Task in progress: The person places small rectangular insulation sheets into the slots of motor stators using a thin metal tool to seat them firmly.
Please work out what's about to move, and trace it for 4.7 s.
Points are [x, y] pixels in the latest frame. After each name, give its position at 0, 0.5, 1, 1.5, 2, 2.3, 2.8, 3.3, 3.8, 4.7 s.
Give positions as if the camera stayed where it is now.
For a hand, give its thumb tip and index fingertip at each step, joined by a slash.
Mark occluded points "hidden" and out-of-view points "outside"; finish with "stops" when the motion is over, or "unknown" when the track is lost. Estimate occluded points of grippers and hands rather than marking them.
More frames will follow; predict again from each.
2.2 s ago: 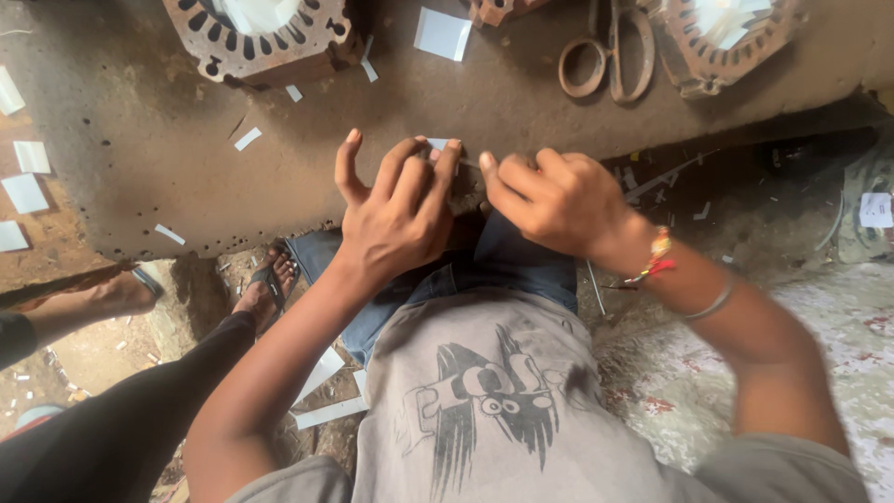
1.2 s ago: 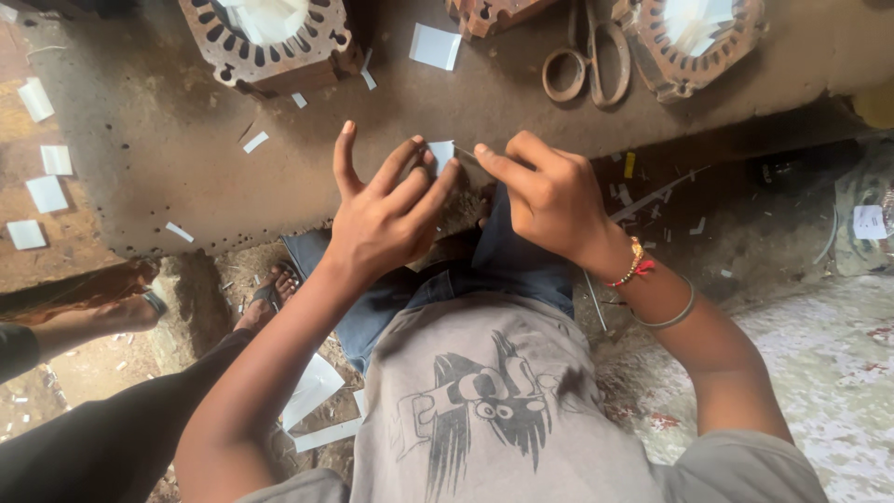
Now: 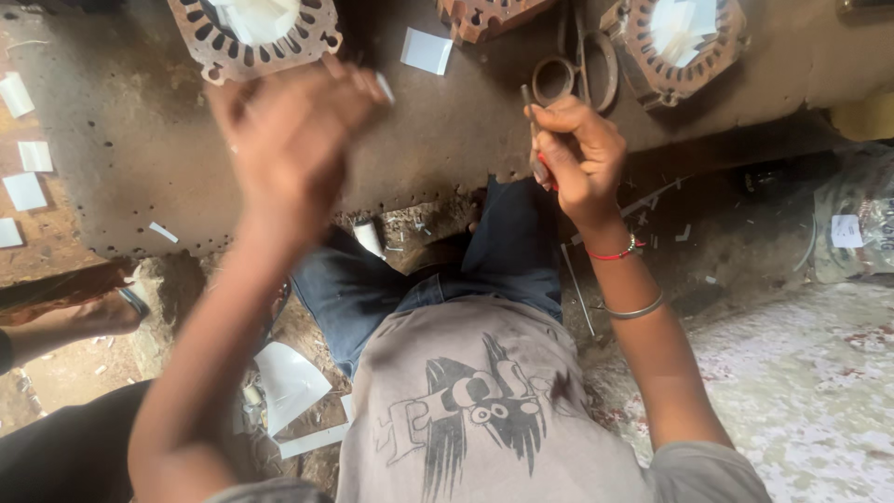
thin metal tool with red handle: [535, 140] [537, 142] [538, 145] [540, 145] [510, 158] [464, 168] [454, 186] [488, 180] [469, 176] [519, 183]
small white insulation sheet: [426, 50] [426, 50] [426, 50] [426, 50] [433, 158] [430, 157] [415, 167] [431, 159] [439, 159] [439, 189]
left hand: [350, 90]/[378, 98] [191, 4]/outside [202, 9]/outside [390, 95]/[418, 42] [426, 203]/[449, 157] [423, 207]/[441, 168] [433, 193]/[434, 159] [418, 189]/[433, 158] [430, 212]/[451, 173] [432, 220]/[451, 188]
right hand: [542, 133]/[535, 119] [545, 133]/[536, 123] [547, 135]/[536, 128] [546, 134]/[537, 128] [519, 154]/[498, 128] [516, 188]/[476, 160] [491, 192]/[475, 186] [531, 202]/[496, 179] [522, 198]/[479, 171] [532, 165]/[515, 158]

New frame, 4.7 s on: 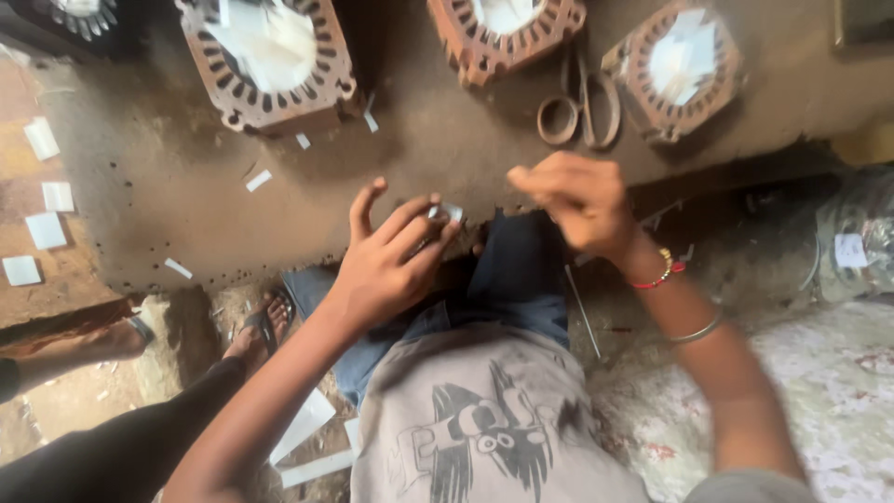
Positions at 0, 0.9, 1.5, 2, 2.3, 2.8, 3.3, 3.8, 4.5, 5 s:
thin metal tool with red handle: [522, 204] [555, 165] [555, 163] [564, 163] [566, 167] [566, 163] [564, 169] [562, 164] [479, 185] [476, 191]
small white insulation sheet: hidden hidden hidden hidden hidden hidden hidden [448, 153] [443, 179] [432, 180]
left hand: [438, 239]/[456, 208] [207, 16]/outside [272, 49]/outside unknown
right hand: [535, 186]/[518, 179] [563, 161]/[553, 143] [564, 157]/[551, 148] [572, 159]/[559, 150] [572, 160]/[558, 150] [575, 161]/[562, 153] [569, 165]/[558, 156] [569, 156]/[556, 149] [526, 208]/[491, 174] [524, 201]/[486, 185]

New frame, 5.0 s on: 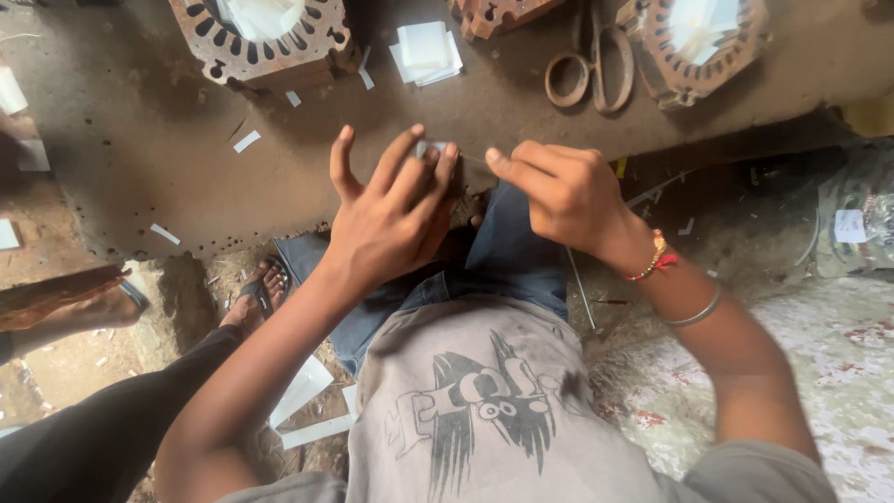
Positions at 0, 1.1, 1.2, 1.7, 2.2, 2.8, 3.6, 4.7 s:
thin metal tool with red handle: [478, 161] [504, 177] [497, 168] [476, 153] [512, 144] [556, 131] [553, 137] [560, 142]
small white insulation sheet: [432, 148] [440, 150] [445, 155] [444, 156] [446, 176] hidden hidden hidden
left hand: [444, 199]/[450, 146] [428, 178]/[440, 146] [429, 188]/[448, 152] [433, 204]/[453, 164] [431, 218]/[451, 179] [190, 39]/[213, 27] [241, 106]/[271, 22] [424, 171]/[455, 121]
right hand: [528, 172]/[489, 154] [550, 203]/[513, 178] [547, 192]/[513, 165] [528, 185]/[490, 148] [541, 150]/[514, 140] [561, 134]/[554, 119] [559, 133]/[551, 116] [568, 134]/[555, 120]

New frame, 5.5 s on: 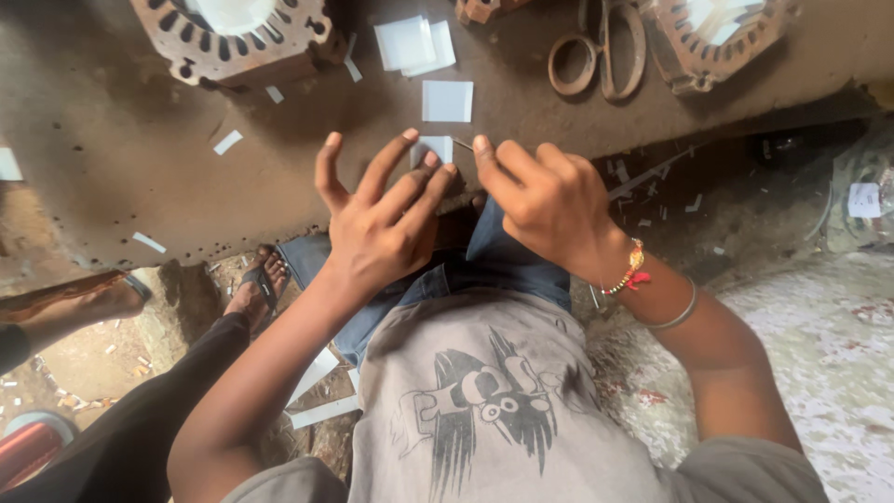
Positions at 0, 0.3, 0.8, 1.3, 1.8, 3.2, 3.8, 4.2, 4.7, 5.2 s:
thin metal tool with red handle: [468, 145] [458, 181] [487, 178] [458, 167] [454, 192] [525, 140] [486, 142] [472, 149] [466, 188] [474, 148]
small white insulation sheet: [447, 101] [447, 101] [447, 101] [447, 101] [447, 101] [447, 101] [443, 153] [438, 152] [429, 146] [432, 142]
left hand: [427, 195]/[448, 162] [438, 180]/[437, 149] [403, 194]/[428, 161] [414, 216]/[433, 176] [420, 207]/[433, 157] [192, 36]/[233, 13] [432, 201]/[441, 151] [429, 197]/[451, 163] [431, 177]/[452, 147] [428, 162]/[428, 130]
right hand: [513, 172]/[481, 141] [509, 187]/[474, 176] [529, 200]/[506, 177] [517, 185]/[471, 160] [503, 200]/[471, 186] [531, 141]/[519, 123] [526, 161]/[497, 136] [523, 171]/[486, 144] [512, 197]/[477, 191] [513, 164]/[481, 139]

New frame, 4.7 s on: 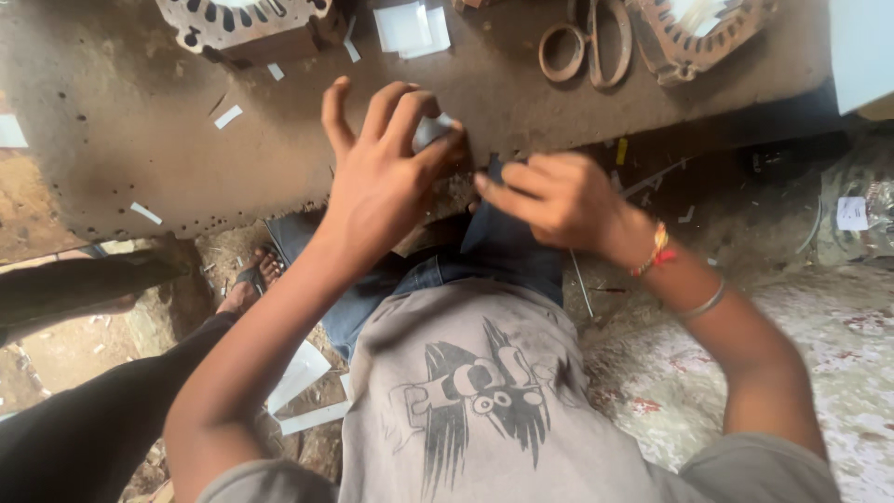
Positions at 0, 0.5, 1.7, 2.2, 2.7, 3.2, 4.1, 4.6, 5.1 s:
thin metal tool with red handle: [469, 177] [479, 137] [468, 149] [468, 165] [557, 105] [555, 109] [469, 150] [461, 159] [475, 195]
left hand: [434, 166]/[456, 136] [431, 150]/[432, 117] [430, 188]/[443, 145] [442, 182]/[439, 132] [212, 25]/[243, 7] [198, 50]/outside [416, 187]/[448, 140] [427, 186]/[441, 129] [423, 158]/[428, 125]
right hand: [515, 188]/[480, 181] [518, 153]/[486, 127] [524, 174]/[481, 142] [516, 172]/[487, 161] [565, 108]/[556, 88] [562, 111]/[555, 93] [521, 173]/[478, 140] [486, 167]/[485, 158] [513, 211]/[485, 191]

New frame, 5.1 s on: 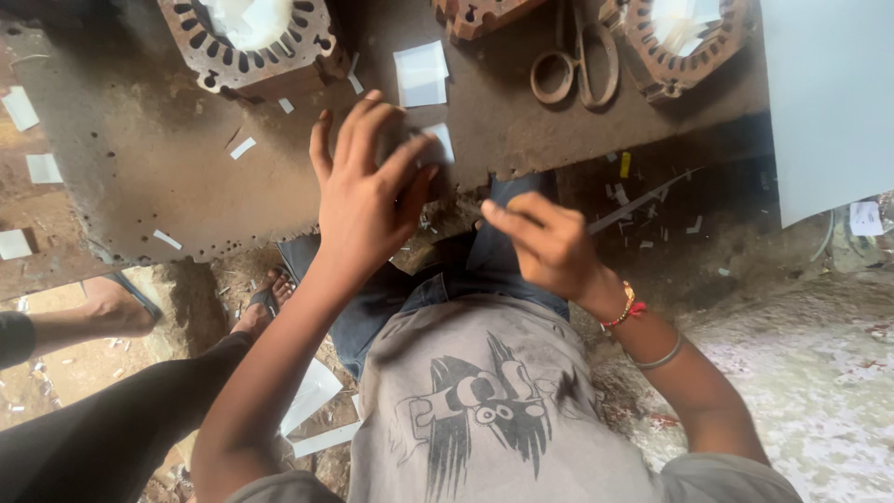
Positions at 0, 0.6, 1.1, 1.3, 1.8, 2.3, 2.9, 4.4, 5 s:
thin metal tool with red handle: [476, 207] [473, 160] [470, 152] [470, 151] [467, 151] [461, 178] [532, 123] [473, 159] [461, 181]
left hand: [426, 172]/[430, 141] [428, 199]/[448, 159] [433, 200]/[452, 158] [436, 205]/[457, 155] [428, 201]/[446, 154] [430, 192]/[441, 145] [218, 35]/[239, 17] [428, 203]/[443, 158] [435, 193]/[437, 146]
right hand: [513, 222]/[485, 203] [519, 173]/[482, 147] [520, 174]/[483, 146] [516, 173]/[483, 145] [510, 172]/[481, 148] [495, 187]/[484, 180] [541, 121]/[531, 108] [516, 169]/[481, 149] [501, 180]/[484, 175]

